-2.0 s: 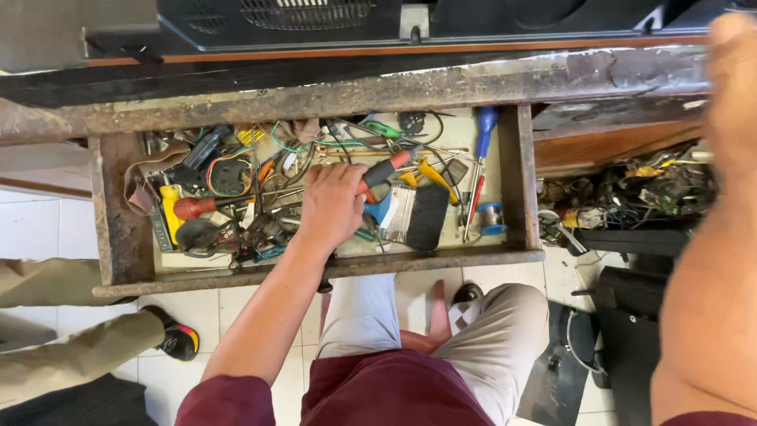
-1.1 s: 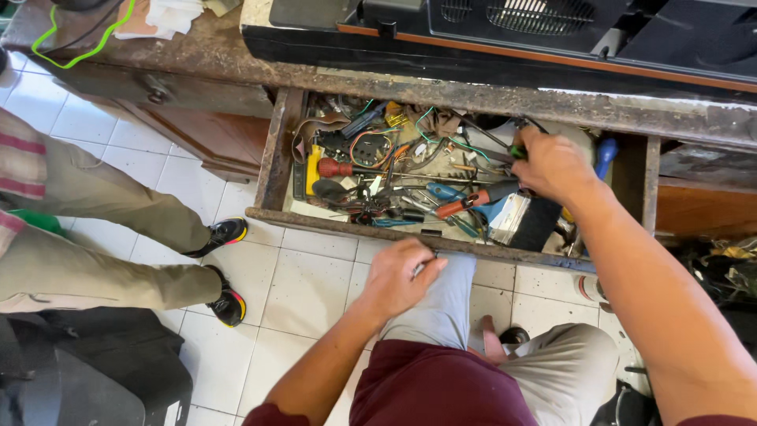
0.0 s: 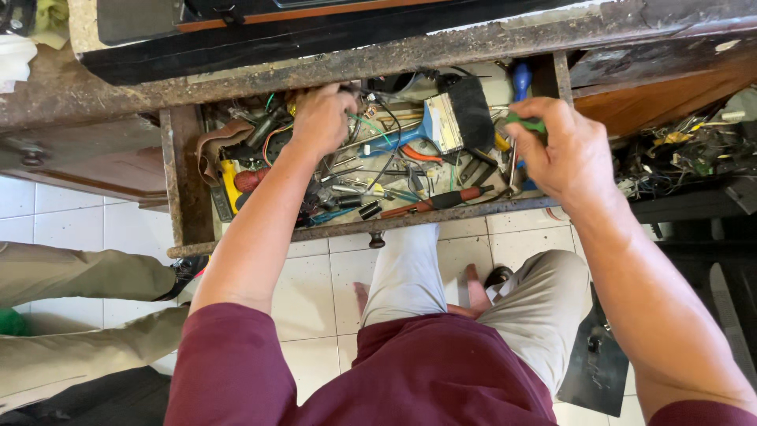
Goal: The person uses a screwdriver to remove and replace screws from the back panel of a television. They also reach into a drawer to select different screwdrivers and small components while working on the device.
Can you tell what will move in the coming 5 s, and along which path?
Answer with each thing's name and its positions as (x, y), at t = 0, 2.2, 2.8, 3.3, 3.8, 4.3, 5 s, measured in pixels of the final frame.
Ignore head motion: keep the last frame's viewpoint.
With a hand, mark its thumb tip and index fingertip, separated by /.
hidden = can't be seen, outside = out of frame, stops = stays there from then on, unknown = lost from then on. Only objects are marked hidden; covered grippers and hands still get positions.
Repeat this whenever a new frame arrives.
green-handled screwdriver: (518, 123) hidden hidden hidden hidden outside outside
wooden tool drawer: (369, 154) (361, 119) (362, 118) (363, 116) (364, 119) (357, 120) (357, 120)
left hand: (333, 117)/(352, 95) (413, 139)/(400, 114) (415, 135)/(400, 115) (416, 139)/(403, 113) (421, 128)/(399, 113) outside outside

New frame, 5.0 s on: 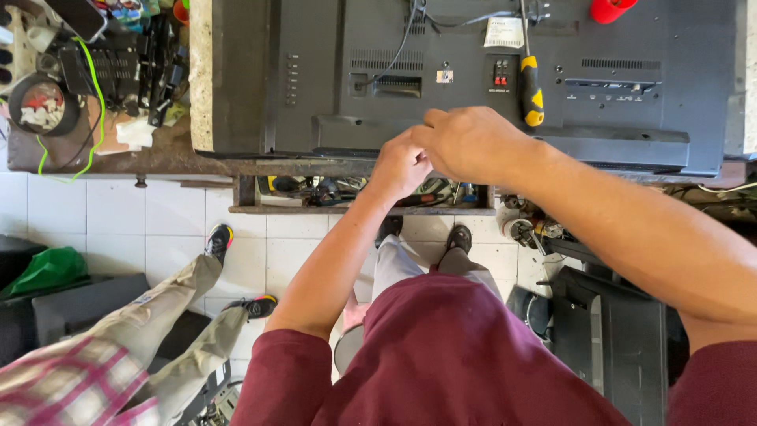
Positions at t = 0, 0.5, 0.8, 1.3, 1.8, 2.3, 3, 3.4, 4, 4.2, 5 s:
green-handled screwdriver: (439, 155) (441, 152) (446, 142) (444, 144) (450, 154) (609, 155) (606, 148) (602, 147) (595, 164) (593, 162) (604, 163)
left hand: (434, 155)/(434, 153) (431, 156)/(425, 168) (420, 176)/(424, 169) (425, 175)/(430, 164) (419, 177)/(427, 167) (482, 174)/(475, 175) (567, 159)/(570, 156) (565, 156)/(565, 156) (550, 163)/(555, 160) (529, 165)/(539, 158) (531, 183)/(536, 168)
right hand: (426, 146)/(439, 137) (441, 162)/(429, 143) (435, 156)/(441, 132) (443, 150)/(441, 130) (445, 162)/(452, 146) (592, 166)/(605, 151) (592, 151)/(605, 139) (587, 152)/(606, 140) (596, 161)/(600, 149) (599, 157)/(606, 151) (606, 158)/(610, 152)

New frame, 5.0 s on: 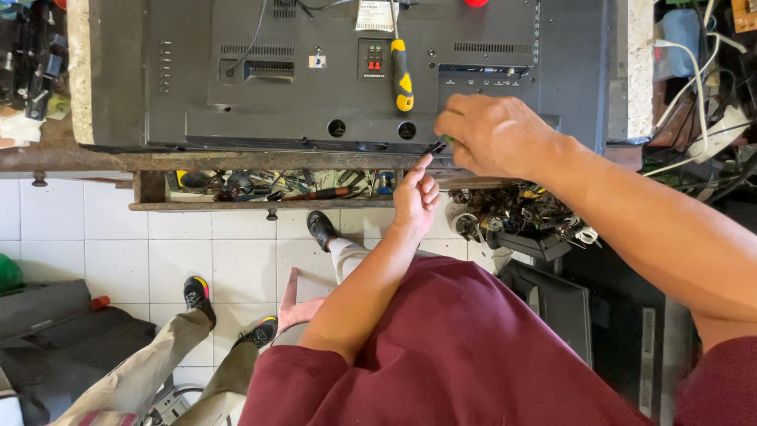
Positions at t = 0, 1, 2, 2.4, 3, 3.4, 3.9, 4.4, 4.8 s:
green-handled screwdriver: (444, 142) (446, 137) (458, 136) (459, 135) (452, 128) (455, 142) (466, 141) (464, 144) (460, 149)
right hand: (442, 136)/(451, 130) (438, 141)/(455, 131) (453, 133)/(464, 128) (452, 132)/(467, 130) (448, 128)/(465, 129) (454, 138)/(473, 141) (464, 140)/(482, 140) (466, 142)/(480, 143) (460, 148)/(471, 145)

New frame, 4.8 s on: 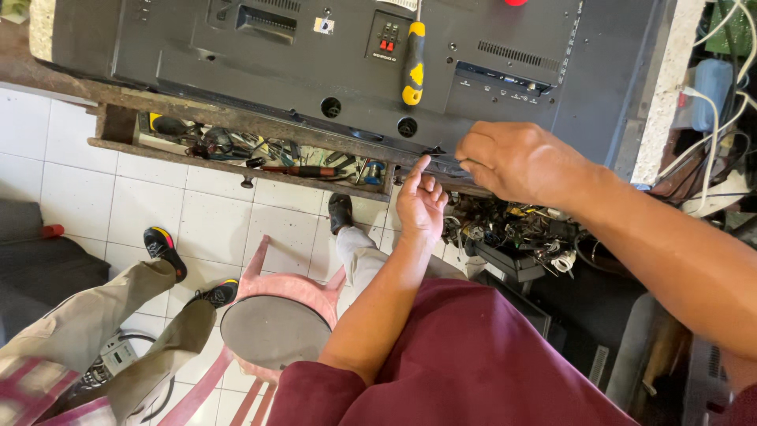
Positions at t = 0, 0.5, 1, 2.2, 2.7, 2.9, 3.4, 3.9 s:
green-handled screwdriver: (459, 157) (454, 150) (452, 141) (737, 166) (728, 207) (739, 197) (679, 177) (681, 176)
left hand: (418, 171)/(425, 155) (417, 170)/(427, 156) (417, 168)/(427, 156) outside outside (633, 113)/(640, 106) (619, 178)/(600, 186) (603, 174)/(590, 187)
right hand: (459, 156)/(473, 156) (447, 160)/(464, 152) (448, 154)/(466, 144) (737, 175)/outside (720, 218)/(755, 210) (728, 192)/outside (665, 175)/(694, 173) (659, 165)/(699, 180)

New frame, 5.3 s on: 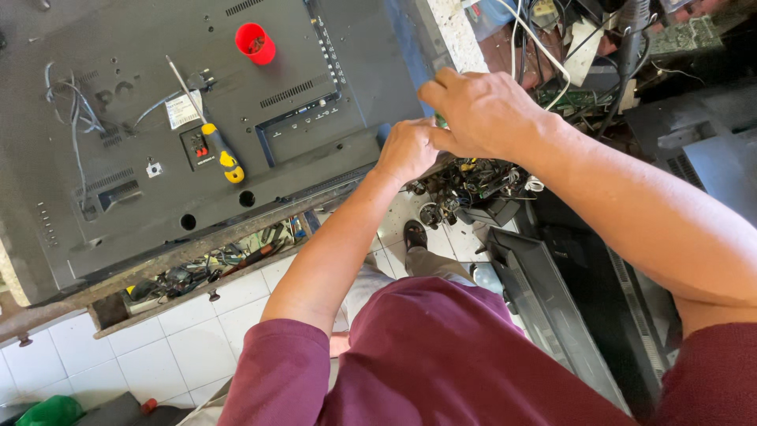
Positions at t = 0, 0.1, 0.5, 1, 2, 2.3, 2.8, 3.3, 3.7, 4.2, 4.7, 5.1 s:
green-handled screwdriver: (440, 121) (441, 120) (445, 117) (453, 113) (462, 110) (466, 109) (462, 114) (502, 88) (462, 98) (456, 101) stops
left hand: (439, 134)/(431, 143) (441, 136)/(438, 145) (445, 136)/(433, 141) (433, 161)/(433, 161) (434, 151)/(448, 150) (435, 152)/(449, 149) (433, 151)/(447, 150) (442, 154)/(453, 149) (457, 121)/(455, 118) (453, 124)/(442, 137) (463, 125)/(457, 129) (453, 127)/(453, 132)
right hand: (440, 125)/(424, 100) (420, 136)/(458, 102) (448, 122)/(432, 105) (456, 120)/(458, 103) (458, 115)/(465, 99) (462, 113)/(471, 93) (458, 118)/(468, 100) (485, 98)/(514, 79) (452, 106)/(471, 88) (453, 106)/(468, 89) (463, 118)/(448, 104) (457, 115)/(453, 101)

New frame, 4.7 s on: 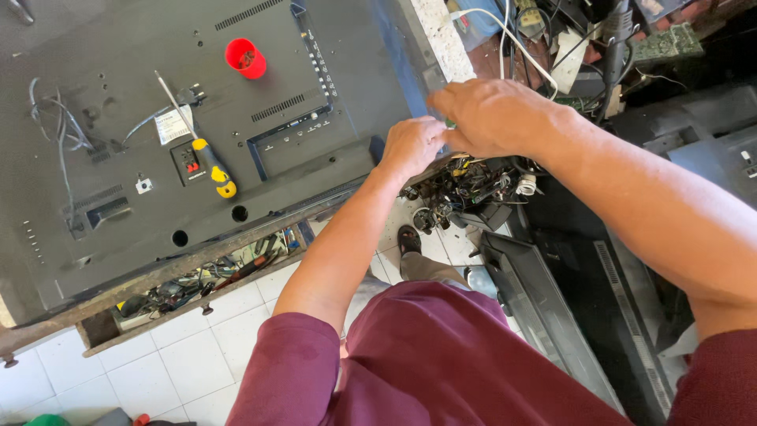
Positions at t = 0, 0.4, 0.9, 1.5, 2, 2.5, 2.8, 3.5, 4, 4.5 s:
green-handled screwdriver: (450, 124) (450, 122) hidden hidden (462, 117) (467, 113) (473, 109) (522, 35) (461, 33) (455, 35)
left hand: (454, 138)/(448, 142) (444, 140)/(444, 145) (450, 138)/(447, 140) (453, 135)/(447, 147) (450, 131)/(450, 136) (441, 142)/(441, 142) (440, 149)/(442, 148) (438, 137)/(440, 144) (282, 57)/(284, 56) (246, 66)/(244, 54)
right hand: (454, 134)/(439, 121) (447, 132)/(444, 118) (453, 113)/(452, 115) (438, 121)/(468, 101) (454, 116)/(451, 100) (459, 115)/(455, 100) (466, 120)/(465, 94) (516, 26)/(534, 18) (462, 28)/(474, 20) (461, 25)/(471, 20)

